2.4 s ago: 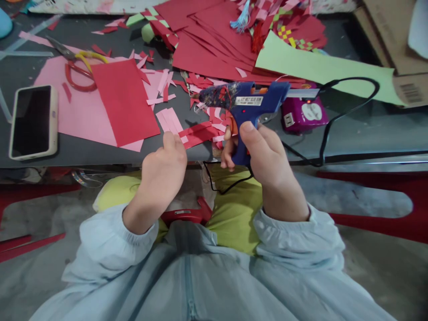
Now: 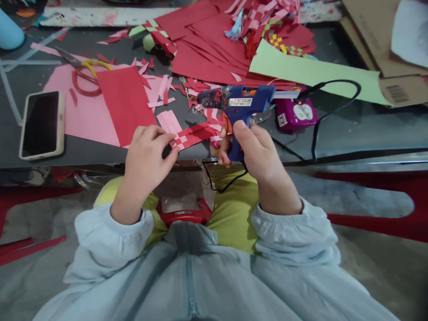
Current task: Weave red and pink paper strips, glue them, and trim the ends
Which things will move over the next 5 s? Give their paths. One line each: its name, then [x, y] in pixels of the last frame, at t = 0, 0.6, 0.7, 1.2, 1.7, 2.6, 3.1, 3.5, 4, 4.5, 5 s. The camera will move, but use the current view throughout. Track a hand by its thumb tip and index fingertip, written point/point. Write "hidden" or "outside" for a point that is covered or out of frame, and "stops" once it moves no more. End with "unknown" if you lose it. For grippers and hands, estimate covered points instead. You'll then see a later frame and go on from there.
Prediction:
blue hot glue gun: [239, 107] [243, 106] [253, 100] [315, 85] [315, 86] [302, 89] [291, 90] [285, 91] stops
woven red and pink paper strips: [181, 136] [182, 135] [183, 135] [177, 126] [172, 121] [176, 139] stops
left hand: [175, 146]/[175, 140] [185, 148]/[177, 143] [186, 147]/[177, 144] [173, 135]/[174, 134] [166, 124]/[158, 126] [148, 140]/[154, 135] [159, 147]/[167, 140] [167, 162]/[179, 155] [168, 166]/[182, 153] [173, 168]/[195, 150] [172, 168]/[189, 149]
right hand: [235, 119]/[225, 140] [240, 117]/[228, 141] [250, 111]/[231, 135] [313, 91]/[264, 113] [312, 94]/[264, 112] [299, 94]/[259, 116] [289, 96]/[252, 118] [282, 99]/[248, 119] [280, 99]/[247, 120] [281, 97]/[248, 120] [272, 101]/[248, 118]

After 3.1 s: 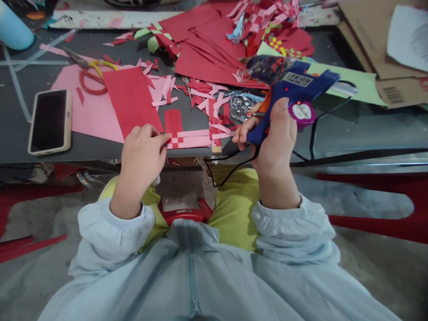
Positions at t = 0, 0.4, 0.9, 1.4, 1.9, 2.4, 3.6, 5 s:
blue hot glue gun: [290, 88] [284, 89] [283, 89] [284, 88] [283, 88] [248, 103] [223, 138] [225, 137]
left hand: [163, 144]/[170, 138] [170, 158]/[182, 152] [170, 163]/[185, 150] [176, 164]/[197, 147] [175, 165]/[191, 146] [170, 162]/[178, 145] stops
right hand: [288, 94]/[253, 115] [281, 96]/[248, 116] [279, 96]/[248, 117] [280, 94]/[249, 118] [271, 98]/[248, 115] [245, 111]/[232, 140] [229, 143]/[234, 167] [230, 142]/[236, 168]

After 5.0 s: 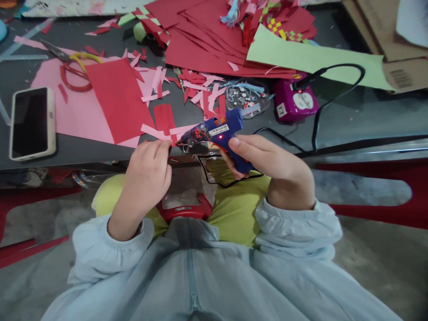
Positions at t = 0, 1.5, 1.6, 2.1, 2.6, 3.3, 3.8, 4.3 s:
blue hot glue gun: [220, 135] [243, 109] [250, 101] [246, 101] [242, 102] [241, 104] [239, 104] [236, 106]
right hand: [226, 140]/[233, 167] [251, 112]/[234, 145] [256, 105]/[235, 141] [251, 105]/[228, 140] [247, 108]/[228, 141] [245, 109]/[233, 147] [244, 109]/[233, 147] [241, 110]/[228, 146]

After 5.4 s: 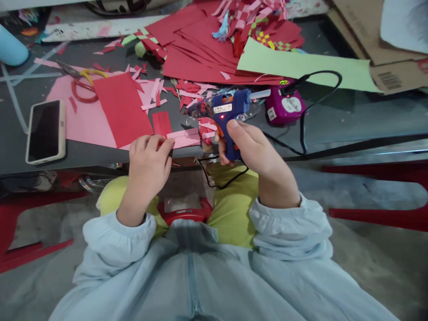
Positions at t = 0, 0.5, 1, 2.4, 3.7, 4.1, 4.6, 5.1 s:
blue hot glue gun: [223, 113] [222, 114] [222, 114] [236, 110] [234, 122] [235, 119] [242, 112] [239, 111]
right hand: [224, 117]/[220, 148] [223, 117]/[218, 147] [223, 118]/[219, 148] [239, 115]/[233, 142] [238, 127]/[228, 150] [241, 124]/[229, 149] [247, 118]/[231, 145] [242, 114]/[231, 141]

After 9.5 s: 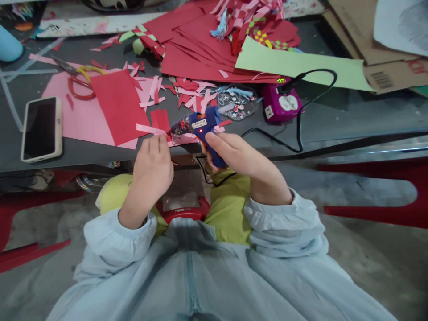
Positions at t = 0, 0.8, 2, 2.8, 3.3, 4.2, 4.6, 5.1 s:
blue hot glue gun: [201, 128] [201, 130] [231, 102] [237, 99] [236, 99] stops
left hand: [166, 159]/[166, 135] [166, 159]/[166, 135] [163, 159]/[167, 145] [166, 156]/[167, 135] [164, 155]/[166, 135] [165, 155]/[170, 135] stops
right hand: [204, 133]/[206, 157] [206, 134]/[207, 158] [234, 104]/[213, 132] [241, 101]/[212, 128] [242, 100]/[212, 126] [242, 101]/[211, 122] [242, 100]/[211, 123] [238, 101]/[212, 127]

